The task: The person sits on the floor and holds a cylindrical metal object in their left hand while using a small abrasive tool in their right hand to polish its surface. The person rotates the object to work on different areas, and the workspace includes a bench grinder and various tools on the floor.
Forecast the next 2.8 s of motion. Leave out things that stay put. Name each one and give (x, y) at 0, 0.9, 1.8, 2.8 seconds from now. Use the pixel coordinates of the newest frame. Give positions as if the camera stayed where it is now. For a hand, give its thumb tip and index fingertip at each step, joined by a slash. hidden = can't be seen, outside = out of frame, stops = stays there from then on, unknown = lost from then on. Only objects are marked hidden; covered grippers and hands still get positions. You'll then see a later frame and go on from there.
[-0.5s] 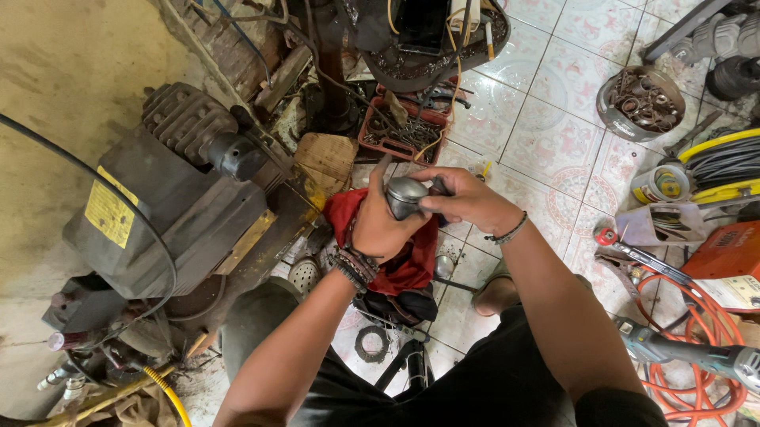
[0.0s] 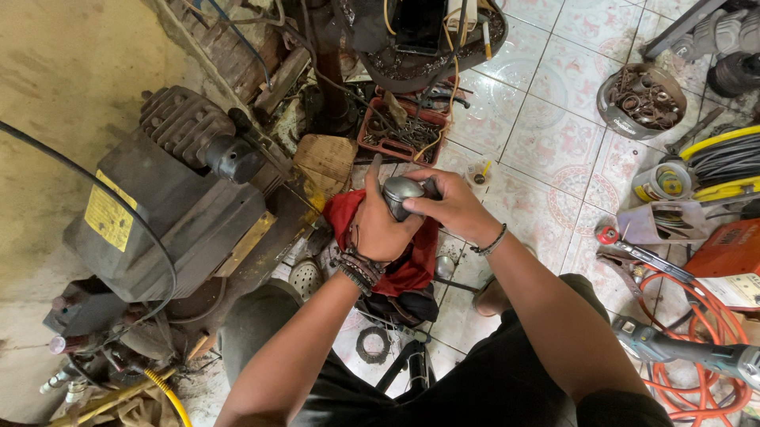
right hand: (404, 202)/(400, 176) (405, 199)/(402, 183) (418, 185)/(409, 175) (410, 206)/(401, 179)

